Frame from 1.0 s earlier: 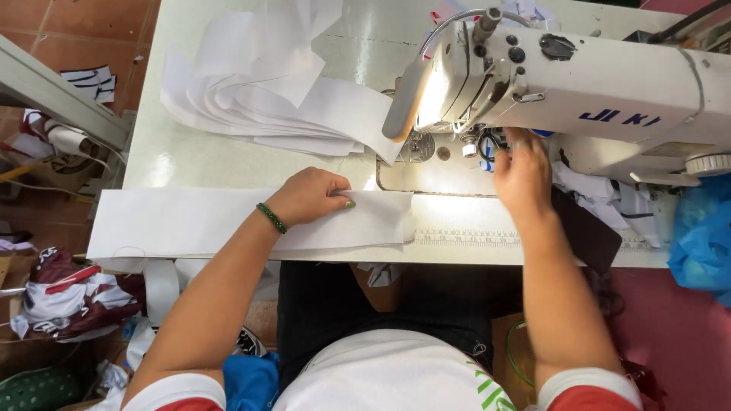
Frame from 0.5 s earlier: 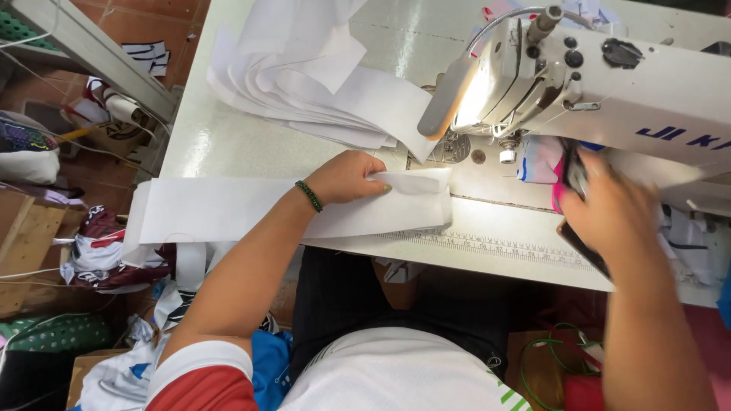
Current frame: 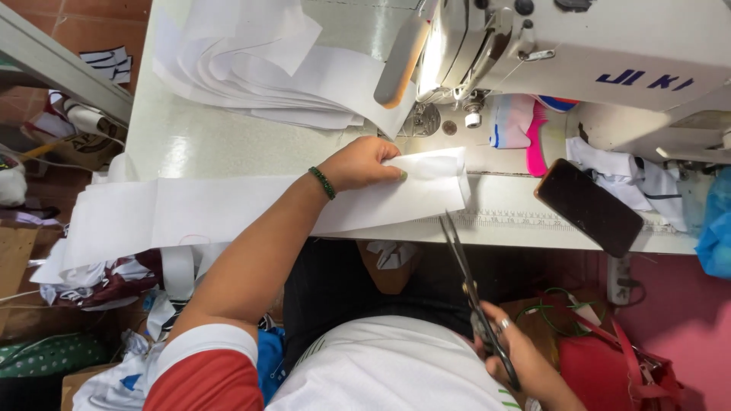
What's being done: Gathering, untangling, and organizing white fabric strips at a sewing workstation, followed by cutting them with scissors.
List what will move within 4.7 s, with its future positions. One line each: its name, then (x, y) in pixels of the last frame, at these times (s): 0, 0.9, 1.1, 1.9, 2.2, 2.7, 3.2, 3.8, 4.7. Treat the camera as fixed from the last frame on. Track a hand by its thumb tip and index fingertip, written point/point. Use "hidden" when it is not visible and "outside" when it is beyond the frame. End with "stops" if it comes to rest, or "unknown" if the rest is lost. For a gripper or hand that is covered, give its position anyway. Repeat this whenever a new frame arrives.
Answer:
long white fabric strips: (257, 208) (238, 215) (241, 215) (242, 230) (240, 198) (212, 169) (211, 174) (213, 173) (287, 197)
large black scissors: (474, 297) (461, 262) (460, 259) (384, 190) (337, 126) (319, 107) (302, 120) (312, 118) (408, 165)
left hand: (401, 175)/(388, 178) (413, 190)/(388, 186) (415, 198)/(388, 188) (354, 241)/(364, 222) (209, 196)/(214, 182) (187, 167)/(186, 143) (179, 171)/(178, 149) (191, 180)/(172, 160) (306, 200)/(297, 189)
right hand: (486, 361)/(482, 304) (448, 321)/(463, 271) (446, 313)/(460, 272) (399, 237)/(399, 197) (365, 179)/(357, 141) (351, 165)/(337, 117) (342, 173)/(325, 127) (344, 171)/(335, 128) (451, 185)/(438, 165)

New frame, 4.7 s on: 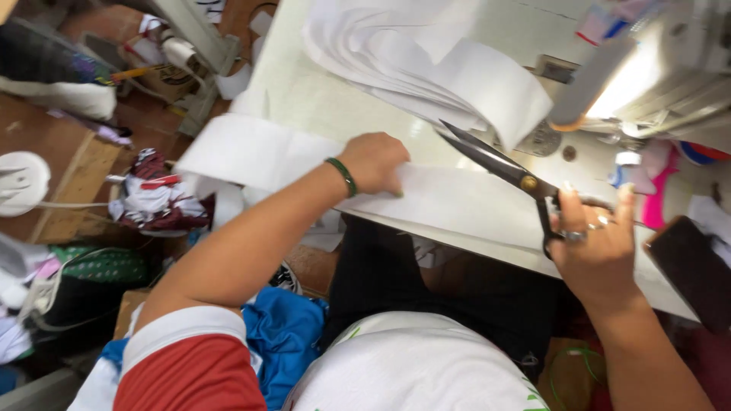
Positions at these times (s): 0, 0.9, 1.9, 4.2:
long white fabric strips: (383, 183) (419, 215) (489, 231) (439, 214)
large black scissors: (525, 183) (559, 334) (527, 301) hidden
left hand: (394, 189)/(388, 175) (522, 207)/(511, 199) (519, 229)/(511, 221) (473, 211)/(476, 192)
right hand: (569, 215)/(563, 191) (597, 405)/(548, 349) (528, 360)/(521, 320) unknown

